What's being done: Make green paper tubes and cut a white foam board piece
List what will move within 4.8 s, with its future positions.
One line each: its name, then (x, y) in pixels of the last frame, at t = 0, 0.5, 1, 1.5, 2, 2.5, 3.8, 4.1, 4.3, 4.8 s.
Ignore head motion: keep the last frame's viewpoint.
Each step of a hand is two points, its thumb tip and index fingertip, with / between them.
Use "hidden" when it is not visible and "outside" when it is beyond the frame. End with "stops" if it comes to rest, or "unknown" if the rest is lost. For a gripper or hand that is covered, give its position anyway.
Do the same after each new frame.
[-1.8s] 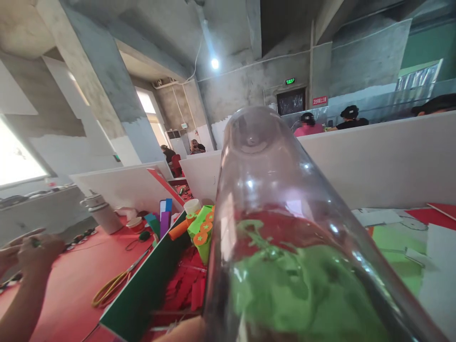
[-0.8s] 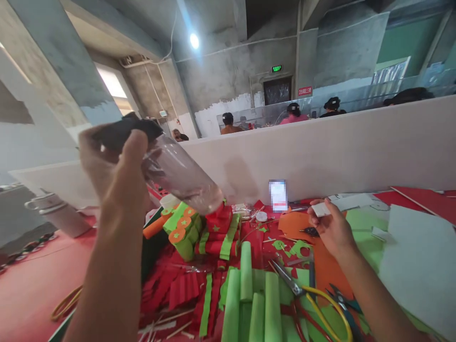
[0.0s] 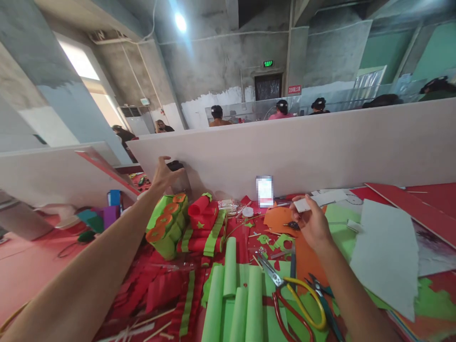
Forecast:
clear water bottle with black lid: (178, 181) (176, 186) (169, 187) stops
white foam board strip: (302, 205) (299, 206) (287, 207) (274, 212) (260, 221) (258, 223) (262, 224) (263, 224) (264, 220) (263, 226)
left hand: (186, 170)/(171, 160) (183, 182)/(173, 174) (182, 172)/(173, 166) (263, 234)/(262, 228) (242, 227)/(242, 230) (239, 231)/(244, 220) (257, 240)/(255, 237) (258, 239)/(257, 234) (252, 235)/(253, 232) (239, 250)/(236, 233)
right hand: (305, 196)/(296, 200) (301, 197)/(294, 202) (275, 217)/(277, 211) (266, 221)/(266, 220) (273, 225)/(271, 209) (270, 229)/(270, 218) (261, 230)/(261, 221) (259, 228)/(261, 224) (262, 220)/(264, 220) (264, 219)/(266, 208)

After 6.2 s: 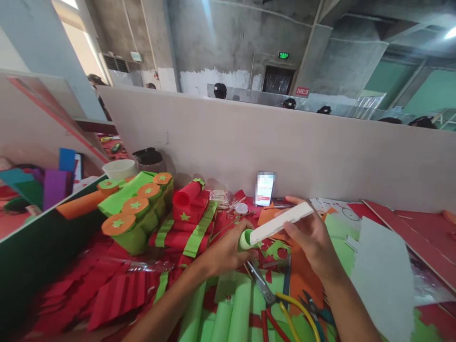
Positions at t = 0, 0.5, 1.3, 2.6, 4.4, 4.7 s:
white foam board strip: (281, 222) (275, 228) (259, 237) hidden (287, 208) (284, 202)
green paper tube: (245, 240) (246, 244) (248, 245) (246, 243) (235, 232) (233, 232)
left hand: (259, 254)/(256, 237) (261, 256)/(259, 242) (261, 255)/(263, 238) (254, 252)/(259, 242) (233, 239)/(225, 238) (238, 240)/(235, 225)
right hand: (285, 222)/(288, 200) (274, 235)/(277, 210) (264, 243)/(260, 228) (268, 243)/(271, 254) (311, 211)/(314, 209) (301, 217)/(304, 212)

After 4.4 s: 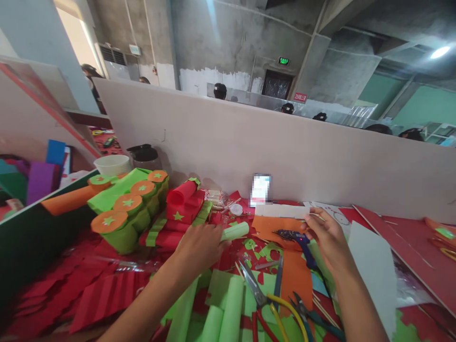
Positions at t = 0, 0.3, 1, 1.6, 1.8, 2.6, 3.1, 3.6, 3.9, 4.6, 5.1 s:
white foam board strip: (281, 211) (278, 205) (231, 237) (232, 246) (232, 246) (234, 241) (237, 239) (236, 255) stops
green paper tube: (229, 234) (227, 233) (219, 243) (212, 254) stops
blue hot glue gun: (298, 239) (298, 239) (298, 239) (302, 238) (304, 231) (305, 211) (309, 212) (292, 220) (285, 220) hidden (283, 221)
left hand: (227, 240)/(219, 239) (232, 241)/(229, 227) (230, 235)/(235, 229) (235, 237)/(232, 241) (234, 237)/(233, 240) (234, 231)/(234, 231) (238, 236)/(238, 209) (240, 224)/(239, 218) stops
right hand: (304, 214)/(307, 213) (295, 220)/(297, 215) (292, 248)/(301, 254) (306, 251)/(314, 256) (306, 246)/(312, 248) (310, 231)/(303, 222) (305, 231)/(305, 230) (287, 227)/(283, 234) (282, 223)/(280, 234) (279, 224)/(288, 241) (279, 225)/(289, 241)

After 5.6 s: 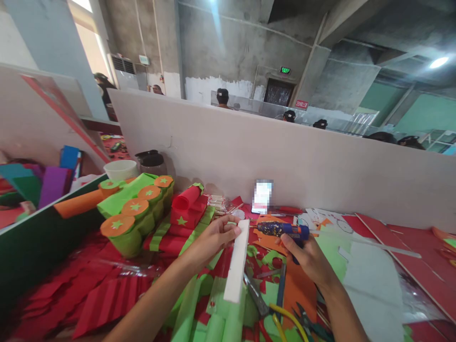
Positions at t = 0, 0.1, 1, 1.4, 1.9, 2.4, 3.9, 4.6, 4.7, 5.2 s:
white foam board strip: (237, 260) (237, 260) (237, 257) (237, 256) (236, 253) (235, 250) (235, 246) stops
blue hot glue gun: (286, 231) (286, 230) (286, 230) (285, 232) (284, 233) (283, 240) (280, 247) (279, 249) (279, 252) (279, 253)
left hand: (243, 229)/(241, 225) (243, 229)/(240, 226) (243, 228)/(241, 224) (243, 228)/(241, 224) (241, 227)/(240, 223) (240, 224)/(238, 220) (238, 222)/(236, 219) (236, 221)/(234, 218) stops
right hand: (281, 235)/(283, 248) (281, 233)/(283, 248) (279, 231)/(288, 249) (279, 234)/(285, 249) (278, 235)/(274, 242) (277, 243)/(281, 254) (274, 249)/(276, 260) (273, 252)/(273, 260) (272, 256)/(271, 260) (273, 256)/(274, 263)

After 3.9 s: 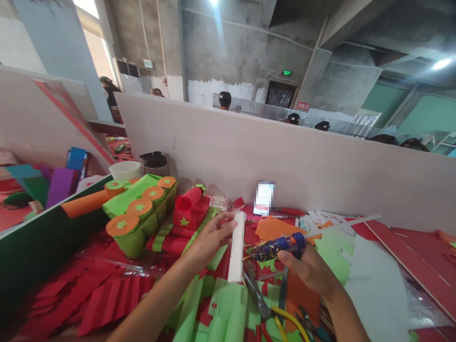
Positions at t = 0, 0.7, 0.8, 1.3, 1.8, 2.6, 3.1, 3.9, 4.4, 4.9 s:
white foam board strip: (237, 247) (236, 246) (236, 246) (236, 244) (236, 245) (244, 249) (255, 223) (255, 254) (249, 261) (239, 250)
blue hot glue gun: (282, 248) (282, 250) (281, 254) (281, 254) (282, 262) (312, 226) (311, 218) (293, 225) (292, 223) (289, 226)
left hand: (240, 223)/(238, 220) (238, 222)/(236, 219) (238, 222)/(236, 219) (237, 222)/(234, 218) (237, 221)/(234, 219) (241, 224)/(235, 219) (243, 226)/(236, 210) (261, 257)/(257, 226) (257, 254)/(255, 231) (247, 237)/(243, 219)
right hand: (276, 251)/(278, 262) (275, 253)/(275, 261) (275, 258)/(273, 261) (275, 258)/(276, 264) (282, 270)/(284, 274) (312, 236)/(300, 239) (291, 227)/(297, 224) (272, 234)/(273, 233) (278, 227)/(274, 237) (286, 227)/(278, 237)

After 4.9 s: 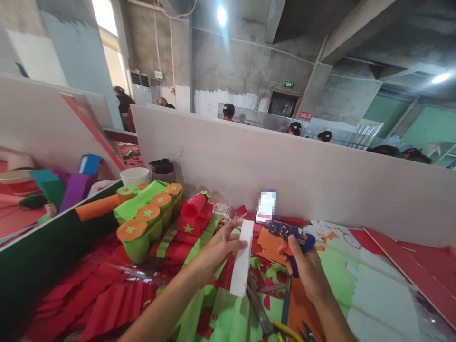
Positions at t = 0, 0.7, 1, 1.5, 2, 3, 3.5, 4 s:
blue hot glue gun: (292, 236) (291, 236) (291, 236) (288, 241) (289, 241) (288, 245) (287, 249) (287, 248)
right hand: (289, 236)/(281, 247) (288, 236)/(286, 256) (288, 236)/(288, 259) (286, 238)/(289, 262) (287, 240)/(287, 264) (284, 243)/(287, 264) (283, 249)/(292, 273) (284, 249)/(294, 273)

